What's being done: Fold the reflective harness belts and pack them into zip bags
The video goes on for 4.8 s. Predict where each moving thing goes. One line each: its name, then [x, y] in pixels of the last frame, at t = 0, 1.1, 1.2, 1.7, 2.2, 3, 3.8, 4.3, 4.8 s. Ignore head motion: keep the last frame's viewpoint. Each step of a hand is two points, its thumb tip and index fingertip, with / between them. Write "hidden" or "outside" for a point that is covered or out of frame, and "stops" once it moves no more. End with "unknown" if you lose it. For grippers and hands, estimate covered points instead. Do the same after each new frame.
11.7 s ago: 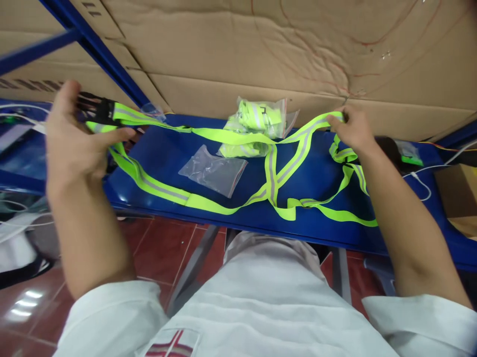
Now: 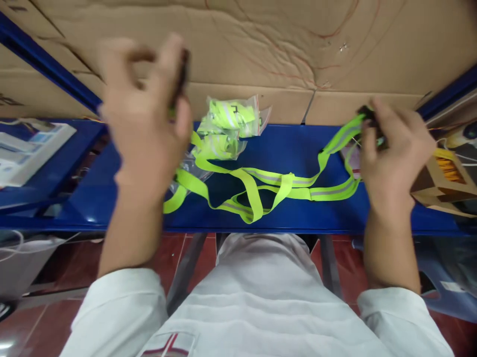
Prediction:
neon yellow reflective harness belt: [257, 183] [266, 185] [266, 186] [265, 181] [273, 184] [279, 174] [274, 188] [261, 197] [265, 195]
right hand: [368, 128]/[373, 101] [298, 147]/[290, 133] [294, 151]/[284, 136] [279, 156]/[288, 122] [298, 131]/[285, 141] [330, 109]/[301, 131] [302, 124]/[282, 134] [278, 147]/[271, 153] [292, 139]/[274, 152]

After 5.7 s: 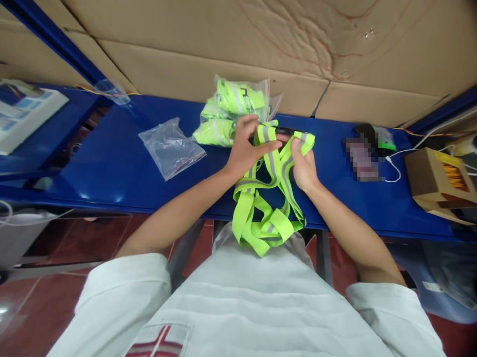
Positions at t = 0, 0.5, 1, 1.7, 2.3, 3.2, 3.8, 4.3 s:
neon yellow reflective harness belt: [270, 188] [266, 190] [267, 188] [266, 193] [264, 190] [274, 183] [280, 179] [275, 184]
left hand: [282, 143]/[267, 132] [281, 142]/[275, 136] [288, 159]/[290, 140] [294, 173]/[292, 165] [292, 184]/[289, 175] [293, 189]/[292, 179] [301, 189]/[296, 176] [287, 193]/[291, 175]
right hand: [294, 136]/[272, 140] [290, 136]/[274, 137] [293, 133]/[269, 136] [289, 146]/[287, 149] [290, 135]/[286, 139] [294, 136]/[302, 160] [292, 135]/[309, 155] unknown

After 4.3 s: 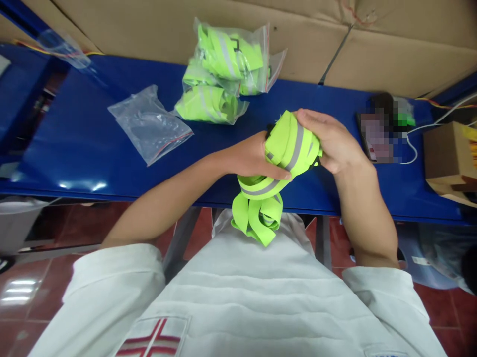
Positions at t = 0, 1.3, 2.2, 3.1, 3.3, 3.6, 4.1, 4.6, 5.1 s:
neon yellow reflective harness belt: [277, 169] [315, 123] [303, 118] [316, 74] [335, 91] [331, 102] [343, 99] [375, 84] [344, 108]
left hand: [291, 179]/[296, 157] [308, 145]/[301, 97] [283, 124]/[277, 125] [205, 61]/[198, 44] [250, 88]/[245, 79] [262, 130]/[255, 105] [286, 161]/[307, 131] [250, 133]/[252, 130] [249, 109]/[249, 96]

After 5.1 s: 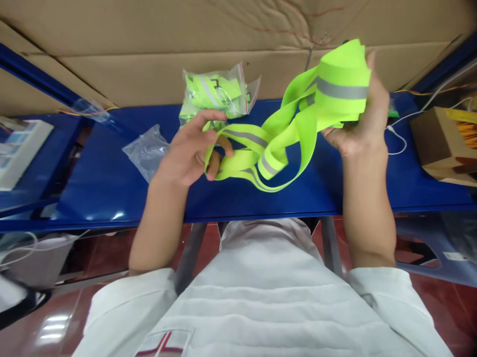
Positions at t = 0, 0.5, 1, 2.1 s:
neon yellow reflective harness belt: [302, 119] [302, 111] [309, 114] [305, 131]
left hand: [222, 134]/[225, 121] [234, 152]/[228, 153] [237, 179]/[236, 177] [254, 142]/[256, 150]
right hand: [367, 41]/[339, 65] [357, 46]/[336, 71] [377, 35]/[355, 62] [359, 48]/[328, 69]

